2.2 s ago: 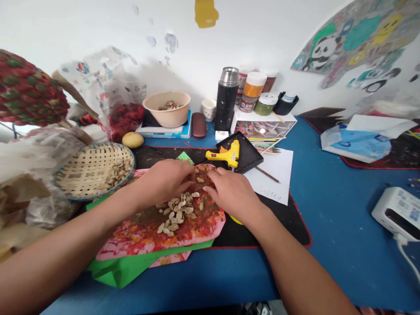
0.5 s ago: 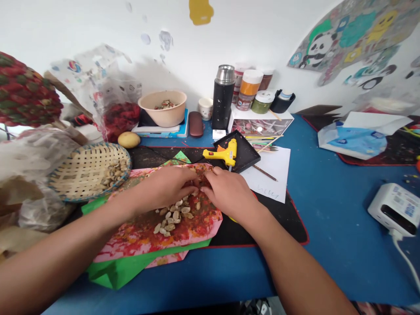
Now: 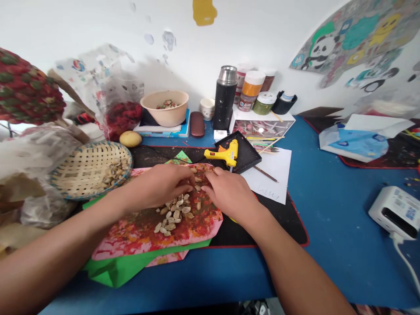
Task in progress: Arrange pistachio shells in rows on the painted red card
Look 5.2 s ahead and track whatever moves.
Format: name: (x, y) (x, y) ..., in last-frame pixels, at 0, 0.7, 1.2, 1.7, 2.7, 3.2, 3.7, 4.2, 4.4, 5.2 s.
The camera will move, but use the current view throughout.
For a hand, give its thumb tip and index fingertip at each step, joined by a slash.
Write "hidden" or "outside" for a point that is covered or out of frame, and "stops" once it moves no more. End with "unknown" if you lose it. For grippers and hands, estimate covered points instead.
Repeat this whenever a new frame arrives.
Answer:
left hand: (188, 186)/(190, 189) (177, 189)/(183, 194) (177, 189)/(182, 195) (185, 187)/(187, 192) (177, 197)/(179, 203) (190, 194)/(187, 199) (183, 197)/(184, 202) (185, 197)/(185, 205) (185, 195)/(187, 200) (189, 199)/(192, 207)

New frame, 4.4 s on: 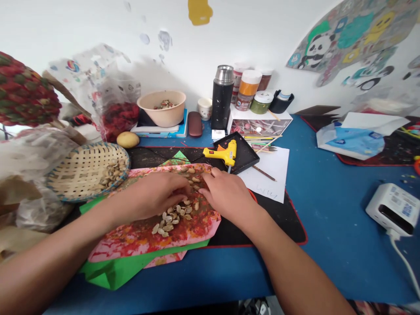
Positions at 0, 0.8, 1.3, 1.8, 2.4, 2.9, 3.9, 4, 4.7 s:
left hand: (183, 196)/(186, 200) (188, 199)/(190, 208) (187, 203)/(193, 210) (188, 207)/(187, 215) (184, 196)/(188, 201) (185, 199)/(183, 204) (188, 201)/(187, 208) (187, 200)/(187, 206) (187, 185)/(191, 187)

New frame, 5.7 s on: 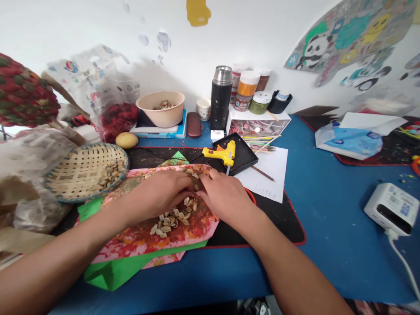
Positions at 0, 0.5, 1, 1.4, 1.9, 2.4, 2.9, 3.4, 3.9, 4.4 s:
left hand: (189, 191)/(189, 195) (182, 199)/(182, 205) (183, 193)/(182, 199) (181, 185)/(182, 190) (191, 175)/(194, 175) (191, 174)/(191, 176) (179, 174)/(180, 177) (165, 193)/(169, 198) (175, 190)/(175, 194) (172, 197)/(174, 200)
right hand: (199, 190)/(203, 181) (199, 191)/(202, 181) (198, 191)/(202, 182) (197, 191)/(202, 183) (198, 191)/(202, 183) (198, 192)/(203, 184) (197, 192)/(203, 184) (201, 188)/(204, 183) (199, 180)/(198, 180) (196, 182)/(196, 181)

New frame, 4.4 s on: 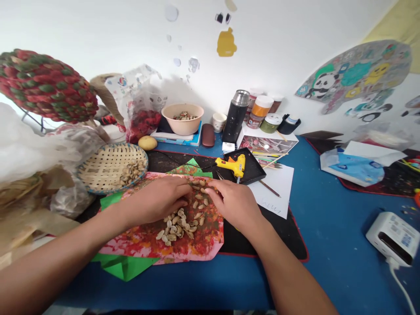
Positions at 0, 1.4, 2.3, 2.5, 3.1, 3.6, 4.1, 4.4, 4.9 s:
left hand: (184, 200)/(185, 203) (190, 184)/(189, 186) (174, 192)/(174, 193) (177, 194)/(177, 195) (179, 197)/(177, 198) (169, 188)/(167, 188) (179, 197)/(177, 199) (176, 194)/(173, 197) (172, 205)/(175, 207)
right hand: (207, 189)/(206, 187) (206, 174)/(202, 180) (211, 174)/(207, 176) (210, 175)/(206, 177) (207, 177)/(205, 180) (207, 178)/(204, 181) (208, 178)/(205, 182) (206, 180)/(204, 183) (205, 181)/(202, 185)

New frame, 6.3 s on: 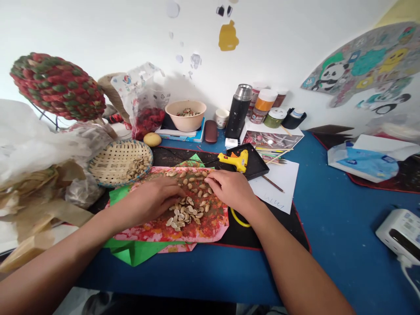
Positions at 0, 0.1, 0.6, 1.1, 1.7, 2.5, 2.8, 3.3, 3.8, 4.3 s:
left hand: (178, 198)/(186, 199) (179, 197)/(186, 199) (178, 194)/(178, 199) (179, 194)/(178, 200) (207, 188)/(208, 192) unknown
right hand: (206, 178)/(206, 183) (205, 178)/(206, 183) (207, 177)/(206, 182) (206, 176)/(206, 180) (215, 164)/(213, 168) (214, 165)/(213, 171) (213, 166)/(212, 173) (210, 169)/(211, 175) stops

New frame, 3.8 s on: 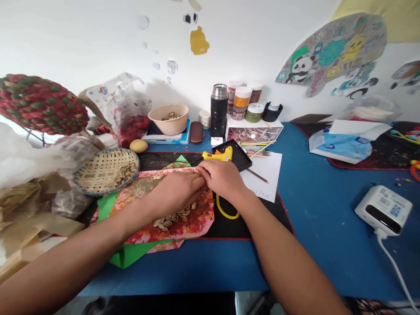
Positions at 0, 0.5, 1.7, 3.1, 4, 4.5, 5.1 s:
left hand: (201, 189)/(199, 192) (198, 196)/(200, 197) (173, 203)/(176, 207) (157, 192)/(157, 194) (160, 194)/(161, 197) (174, 198)/(173, 201) (200, 201)/(199, 205)

